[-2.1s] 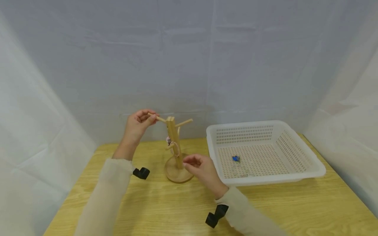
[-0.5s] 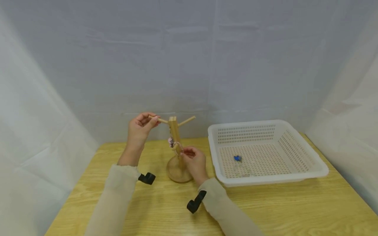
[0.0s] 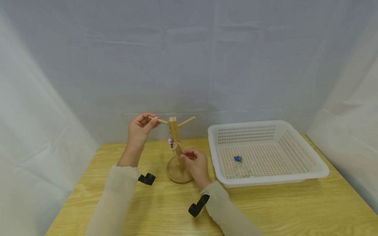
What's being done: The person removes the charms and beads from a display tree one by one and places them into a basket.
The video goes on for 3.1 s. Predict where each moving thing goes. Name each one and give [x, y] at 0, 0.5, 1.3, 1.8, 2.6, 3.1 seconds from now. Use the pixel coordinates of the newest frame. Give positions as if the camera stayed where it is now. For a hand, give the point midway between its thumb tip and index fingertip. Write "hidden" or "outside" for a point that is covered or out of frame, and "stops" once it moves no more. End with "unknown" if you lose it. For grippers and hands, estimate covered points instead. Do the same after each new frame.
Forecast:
pale bead bracelet: [178, 149] [178, 151] [177, 152] [177, 154] [180, 161] [186, 159]
right hand: [177, 153] [177, 153] [175, 153] [175, 153] [174, 151] [184, 149]

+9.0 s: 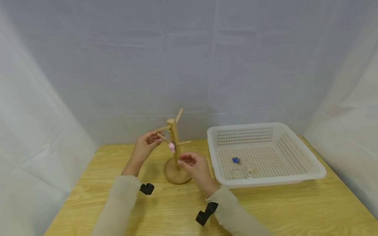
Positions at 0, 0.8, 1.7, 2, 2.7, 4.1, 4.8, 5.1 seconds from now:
pink figure charm keychain: [172, 146] [172, 146] [180, 149] [178, 148] [180, 148] [179, 151] [180, 145] [181, 141]
right hand: [174, 158] [176, 157] [177, 151] [175, 151] [174, 149] [175, 153] [175, 147] [176, 143]

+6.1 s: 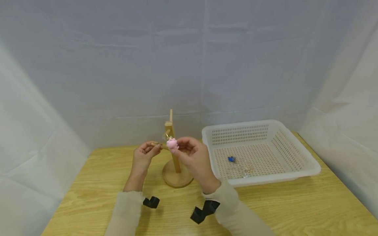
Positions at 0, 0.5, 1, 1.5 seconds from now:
pink figure charm keychain: [172, 144] [176, 145] [192, 146] [217, 145]
right hand: [169, 146] [171, 148] [187, 148] [211, 148]

